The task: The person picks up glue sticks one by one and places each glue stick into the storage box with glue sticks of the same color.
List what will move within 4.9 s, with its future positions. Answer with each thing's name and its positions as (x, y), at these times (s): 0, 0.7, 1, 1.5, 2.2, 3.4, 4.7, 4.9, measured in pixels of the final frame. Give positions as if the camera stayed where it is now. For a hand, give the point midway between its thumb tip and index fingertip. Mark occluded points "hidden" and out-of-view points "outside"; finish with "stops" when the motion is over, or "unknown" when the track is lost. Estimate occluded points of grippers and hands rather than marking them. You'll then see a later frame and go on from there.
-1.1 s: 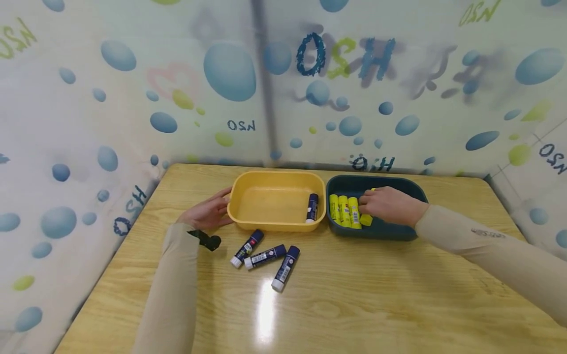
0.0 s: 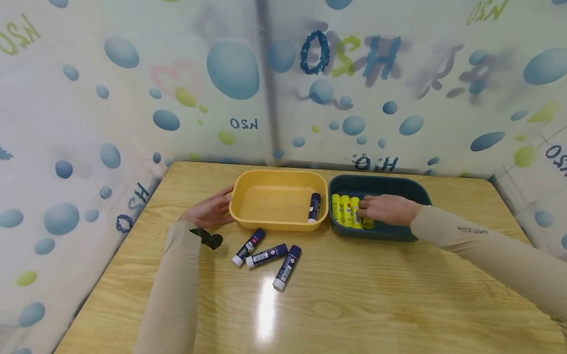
right hand: (364, 216) (361, 218) (355, 216) (349, 221) (329, 244) (301, 273) (276, 272) (278, 271)

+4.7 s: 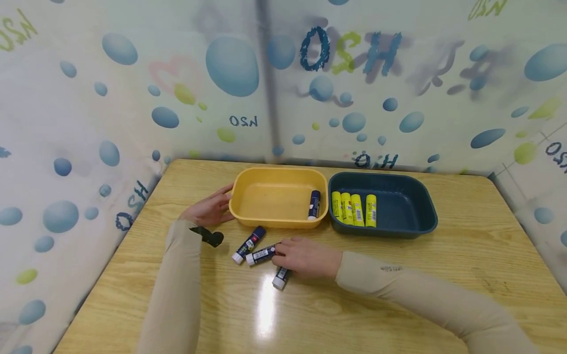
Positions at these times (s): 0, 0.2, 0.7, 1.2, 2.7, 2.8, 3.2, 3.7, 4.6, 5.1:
dark blue glue stick: (286, 267) (287, 267) (289, 272) (292, 261) (308, 207) stops
right hand: (276, 269) (278, 269) (281, 274) (287, 264) (301, 208) (301, 207) (298, 203) (297, 208) (346, 209) (388, 202)

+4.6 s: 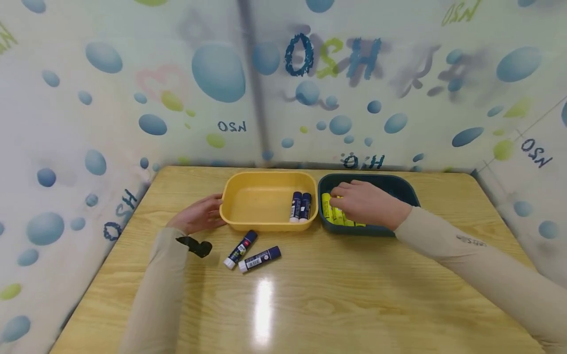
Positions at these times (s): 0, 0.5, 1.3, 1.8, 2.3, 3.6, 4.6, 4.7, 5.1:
dark blue glue stick with red logo: (241, 249) (241, 249) (241, 249) (241, 249) (241, 249) (243, 251) (259, 226) (261, 222) (267, 203)
left hand: (221, 198) (221, 200) (215, 233) (229, 247) (234, 250) (243, 249) (255, 229) (257, 224) (263, 205)
right hand: (335, 210) (374, 201) (417, 198) (412, 201) stops

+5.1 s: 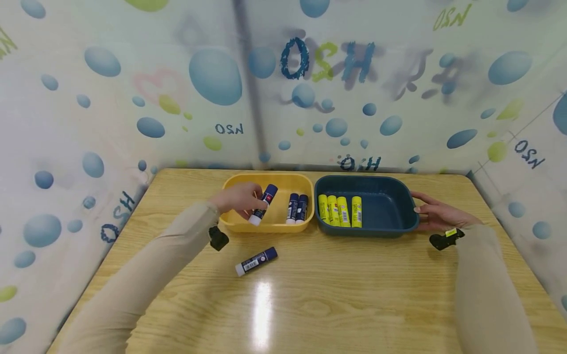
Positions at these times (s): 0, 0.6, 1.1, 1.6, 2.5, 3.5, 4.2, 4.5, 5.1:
dark blue glue stick with red logo: (263, 205) (269, 191) (273, 198) (283, 207) stops
left hand: (260, 206) (267, 193) (270, 200) (280, 210) (283, 198) (272, 214) (258, 252) (256, 258) (259, 259)

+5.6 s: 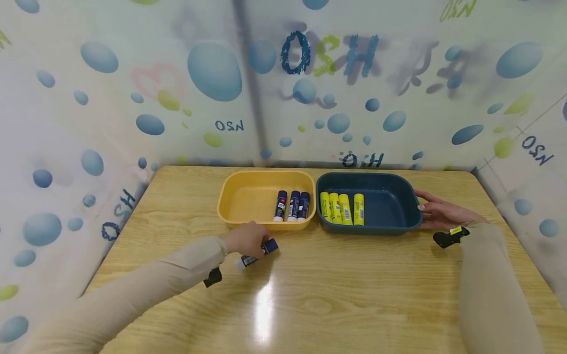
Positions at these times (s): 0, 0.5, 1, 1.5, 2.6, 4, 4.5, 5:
dark blue glue stick: (258, 254) (252, 232) (251, 209) (253, 196) (264, 201) (272, 208) stops
left hand: (259, 253) (254, 229) (253, 204) (254, 191) (263, 197) (258, 199) (248, 198) (245, 203)

